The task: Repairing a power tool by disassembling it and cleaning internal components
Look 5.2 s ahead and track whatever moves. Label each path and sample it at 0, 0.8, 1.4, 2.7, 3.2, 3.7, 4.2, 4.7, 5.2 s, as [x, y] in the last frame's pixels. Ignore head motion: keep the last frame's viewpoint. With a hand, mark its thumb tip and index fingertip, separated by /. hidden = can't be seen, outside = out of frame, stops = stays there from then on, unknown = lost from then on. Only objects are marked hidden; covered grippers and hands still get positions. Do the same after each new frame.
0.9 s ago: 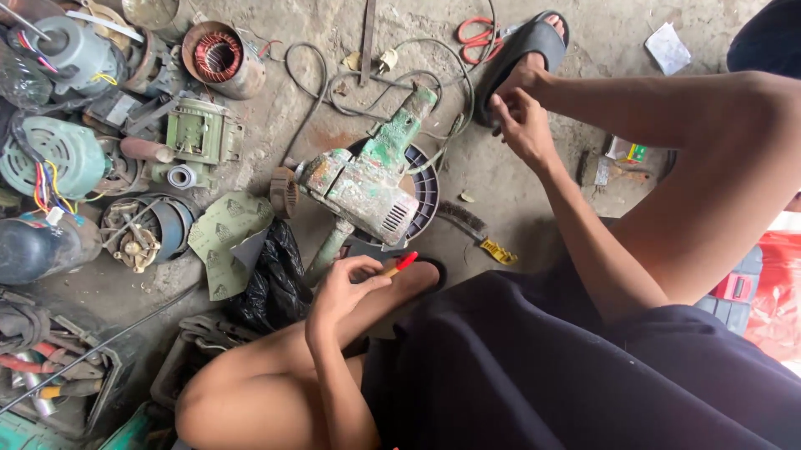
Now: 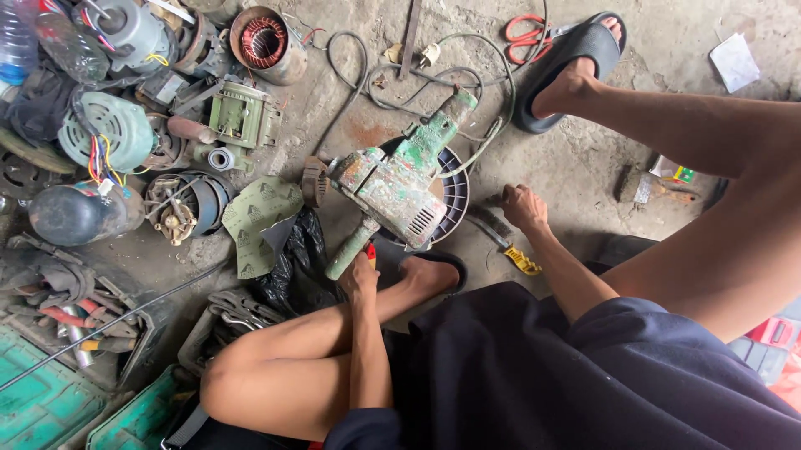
worn green electric drill: [398, 188] [398, 188] [398, 188] [404, 206] [400, 200] [403, 200] [398, 201] [403, 207] [406, 200]
red and yellow handled hand tool: [370, 255] [356, 271] [340, 289] stops
small piece of green sandpaper: [498, 200] [540, 138] [475, 156] [430, 186] [424, 178] [433, 186] [442, 203] hidden hidden
left hand: [380, 274]/[365, 257] [398, 257]/[372, 251] [363, 254]/[353, 243] [414, 259]/[365, 235] [405, 255]/[360, 232] [399, 233]/[368, 227] [408, 234]/[371, 245] [415, 243]/[374, 265] [418, 237]/[374, 254]
right hand: [499, 203]/[504, 201] [526, 149]/[536, 152] [460, 164]/[465, 166] [414, 198]/[426, 190] [420, 185]/[426, 176] [413, 199]/[423, 186] [410, 198]/[433, 197] [405, 192]/[422, 191] [403, 180]/[421, 179]

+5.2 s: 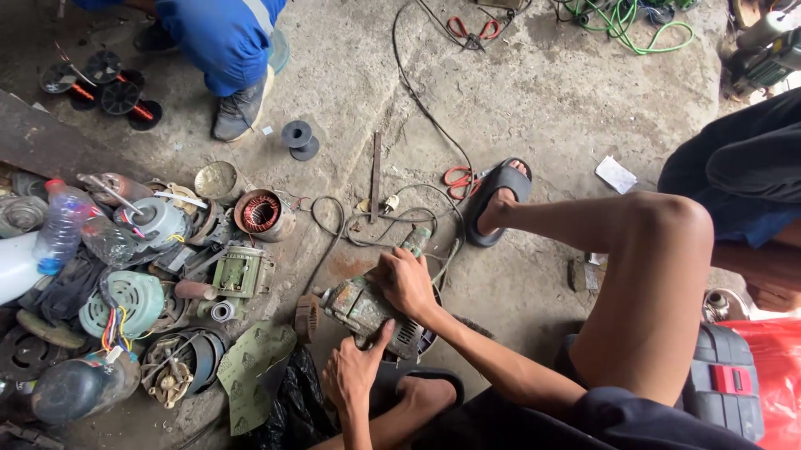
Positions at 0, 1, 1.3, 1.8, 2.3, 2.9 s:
small piece of green sandpaper: hidden [398, 278] [411, 286] [412, 290] [413, 295] [401, 281]
left hand: [395, 328]/[360, 358] [397, 330]/[366, 356] [399, 329]/[368, 355] [405, 333]/[378, 357] [400, 332]/[363, 363] [397, 330]/[368, 357]
right hand: [375, 283]/[388, 279] [386, 290]/[397, 285] [393, 292]/[405, 286] [392, 293]/[405, 287] [393, 295]/[406, 291] [390, 289]/[403, 284]

